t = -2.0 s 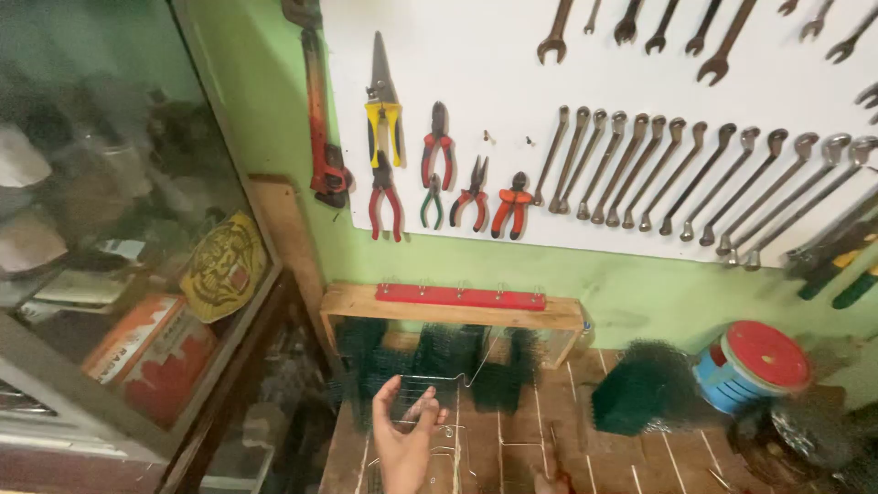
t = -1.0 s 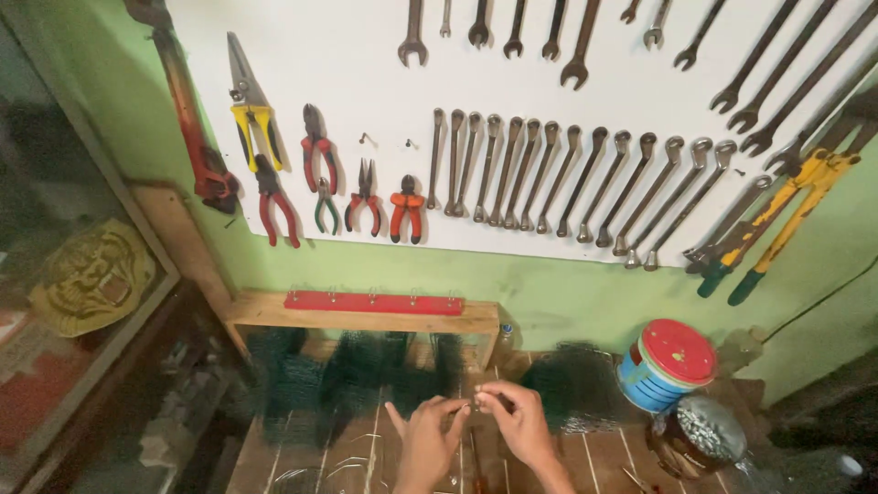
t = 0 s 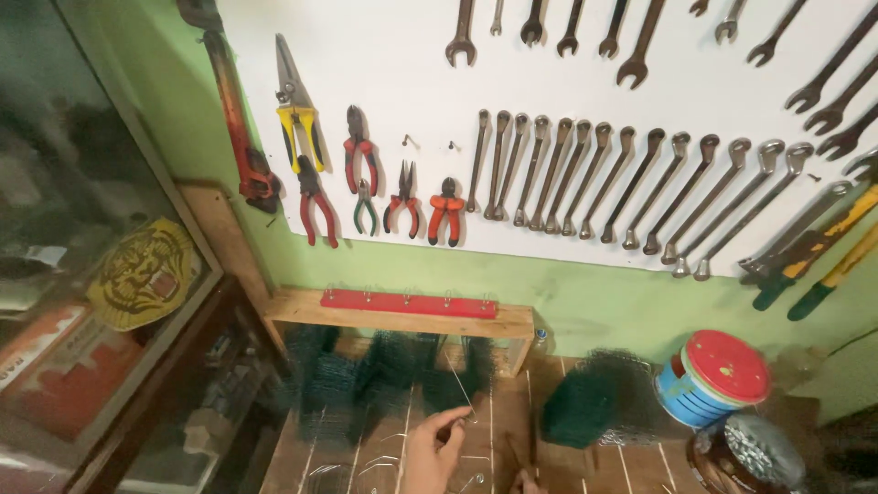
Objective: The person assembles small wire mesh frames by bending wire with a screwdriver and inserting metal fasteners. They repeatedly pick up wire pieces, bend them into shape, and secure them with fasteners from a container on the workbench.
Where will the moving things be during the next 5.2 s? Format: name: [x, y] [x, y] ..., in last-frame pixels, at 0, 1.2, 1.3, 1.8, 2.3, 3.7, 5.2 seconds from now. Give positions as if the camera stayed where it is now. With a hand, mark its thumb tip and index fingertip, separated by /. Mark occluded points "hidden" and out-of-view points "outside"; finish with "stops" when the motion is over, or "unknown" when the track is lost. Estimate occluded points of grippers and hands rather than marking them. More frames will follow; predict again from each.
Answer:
wire mesh frame: [446, 446] [528, 464] [531, 470] [534, 481] [533, 491] outside outside
screwdriver with orange and black handle: hidden [610, 475] [610, 477] [613, 486] [609, 483] [589, 492] outside
left hand: [460, 426]/[466, 410] [536, 438]/[535, 408] [539, 441]/[540, 409] [542, 452]/[546, 421] [547, 455]/[544, 427] [540, 455]/[542, 440] [553, 467]/[551, 447]

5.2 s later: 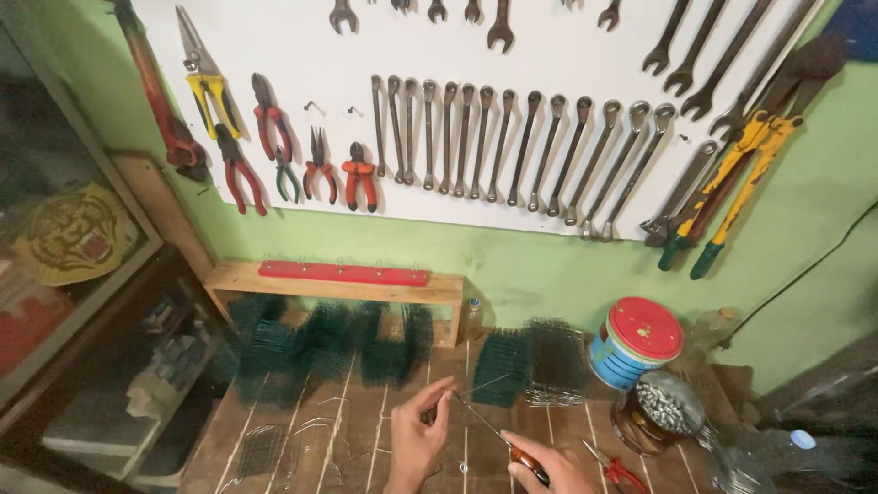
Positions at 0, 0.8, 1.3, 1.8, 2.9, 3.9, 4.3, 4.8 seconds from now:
screwdriver with orange and black handle: [510, 447] [513, 459] [514, 460] [512, 455] [510, 452] [502, 461] [519, 444] [542, 395]
left hand: [448, 395]/[449, 378] [450, 399]/[454, 381] [448, 395]/[446, 373] [447, 397]/[450, 382] [455, 397]/[456, 383] [454, 407]/[447, 361] [452, 391]/[451, 387] [455, 402]/[468, 388]
right hand: [515, 469]/[506, 430] [521, 466]/[499, 445] [518, 479]/[507, 447] [521, 476]/[510, 444] [515, 479]/[504, 439] [515, 470]/[493, 451] [538, 474]/[532, 409] [520, 424]/[526, 399]

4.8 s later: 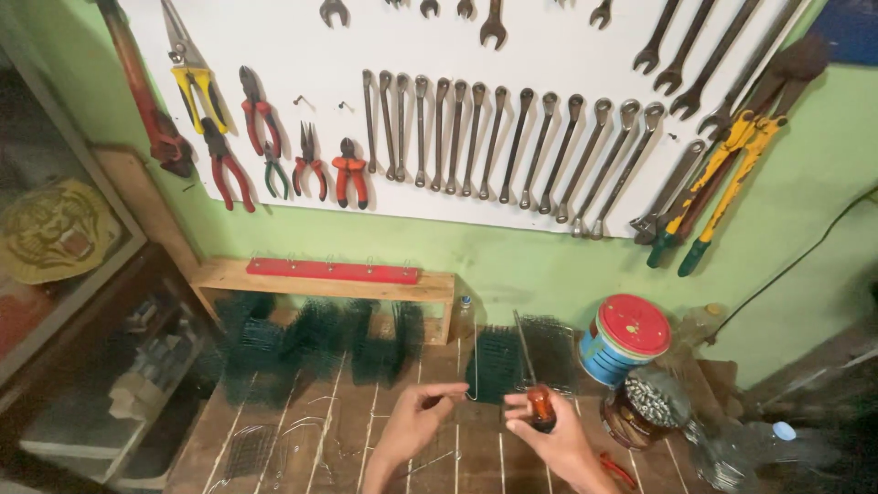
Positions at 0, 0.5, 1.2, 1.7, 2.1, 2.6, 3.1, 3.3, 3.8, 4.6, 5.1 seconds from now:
wire mesh frame: [417, 431] [426, 438] [441, 441] [430, 421] [437, 391] [404, 394] [388, 381] [389, 378] [455, 403] [511, 405] [512, 400]
screwdriver with orange and black handle: [536, 392] [514, 369] [503, 389] [541, 360] [531, 358] [500, 371] [502, 402] [500, 399] [549, 400] [625, 401] [631, 390]
left hand: [450, 401]/[463, 387] [467, 409]/[473, 399] [469, 409]/[471, 403] [409, 393]/[422, 378] [479, 404]/[475, 380] [452, 373]/[453, 366] [433, 354]/[436, 341] [438, 353]/[439, 341] [490, 355]/[491, 348] [548, 369]/[545, 358] [549, 365]/[550, 355]
right hand: [515, 422]/[521, 397] [483, 404]/[499, 383] [481, 395]/[496, 389] [507, 383]/[524, 371] [496, 380]/[513, 371] [489, 390]/[497, 367] [505, 421]/[495, 384] [505, 417]/[494, 378] [555, 417]/[545, 392] [632, 425]/[614, 390] [644, 410]/[623, 378]

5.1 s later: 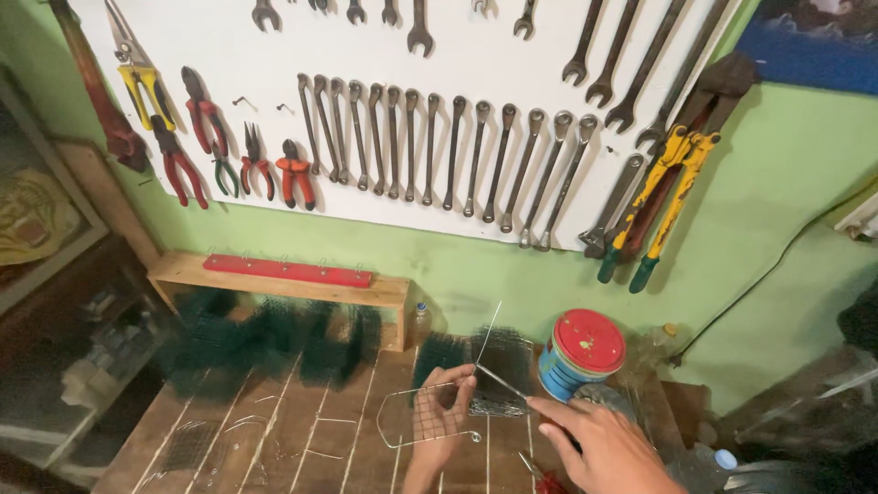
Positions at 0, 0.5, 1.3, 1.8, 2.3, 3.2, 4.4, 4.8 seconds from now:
wire mesh frame: [428, 414] [432, 428] [433, 438] [443, 432] [446, 438] [449, 434] [454, 442] [448, 436]
screwdriver with orange and black handle: [538, 410] [536, 407] [538, 431] [537, 442] [537, 451] [539, 456] [538, 459] [537, 452]
left hand: [470, 380]/[472, 370] [471, 380]/[475, 370] [471, 378]/[471, 373] [486, 382]/[486, 378] [485, 390]/[482, 382] stops
right hand: [546, 432]/[533, 397] [545, 434]/[526, 393] [550, 437]/[523, 412] unknown

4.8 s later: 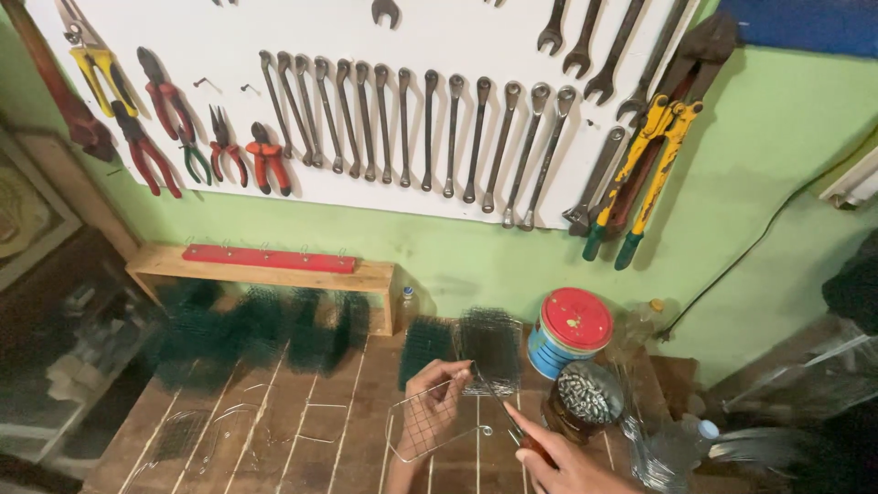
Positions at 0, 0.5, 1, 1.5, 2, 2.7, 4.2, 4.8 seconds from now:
wire mesh frame: [432, 420] [433, 417] [425, 403] [426, 403] [436, 398] [439, 397] [490, 402] [477, 402]
screwdriver with orange and black handle: [520, 432] [533, 432] [524, 414] [555, 383] [547, 364] [551, 377] [568, 369] [557, 381]
left hand: [465, 373]/[471, 364] [450, 380]/[475, 385] [461, 386]/[467, 381] [475, 383]/[484, 380] [489, 393]/[491, 384] [492, 392]/[500, 391] [513, 399]/[507, 383] [497, 396]/[488, 379]
right hand: [522, 455]/[508, 407] [566, 461]/[522, 405] [567, 446]/[524, 386] [521, 396]/[531, 390] [515, 381]/[531, 373] [516, 394]/[541, 390] [529, 375]/[552, 373] [514, 383]/[537, 383]

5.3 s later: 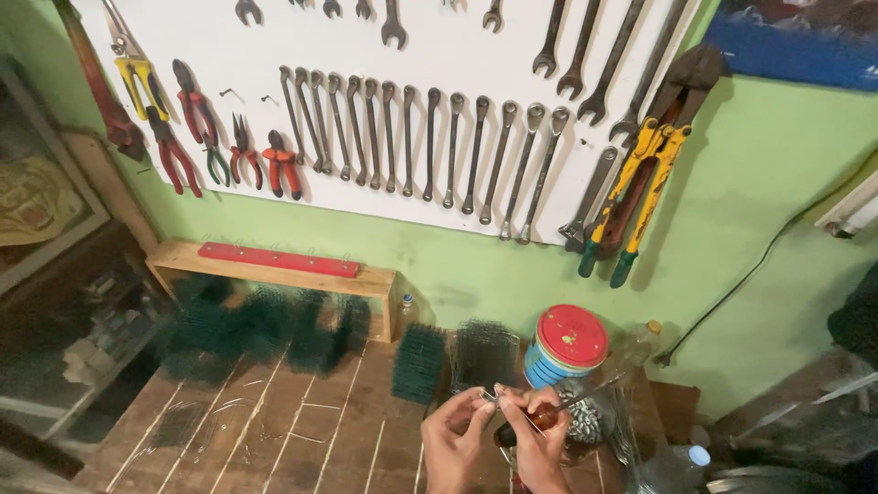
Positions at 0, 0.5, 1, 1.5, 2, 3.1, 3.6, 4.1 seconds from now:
wire mesh frame: [469, 414] [467, 407] [428, 393] [376, 374] [355, 386] [319, 393] [322, 389] [312, 390]
screwdriver with orange and black handle: [551, 410] [535, 383] [495, 365] [468, 367] [449, 371] [462, 403] [486, 477] hidden
left hand: [489, 407]/[482, 392] [473, 410]/[465, 378] [437, 396]/[439, 377] [400, 378]/[413, 368] [393, 386]/[395, 383] [367, 384]/[361, 372] [363, 388]/[353, 361] [359, 379]/[349, 352]
right hand: [505, 405]/[528, 412] [499, 384]/[517, 385] [460, 371]/[480, 369] [434, 378]/[451, 371] [418, 379]/[431, 369] [456, 406]/[453, 394] [477, 478]/[488, 442] [481, 489]/[503, 474]

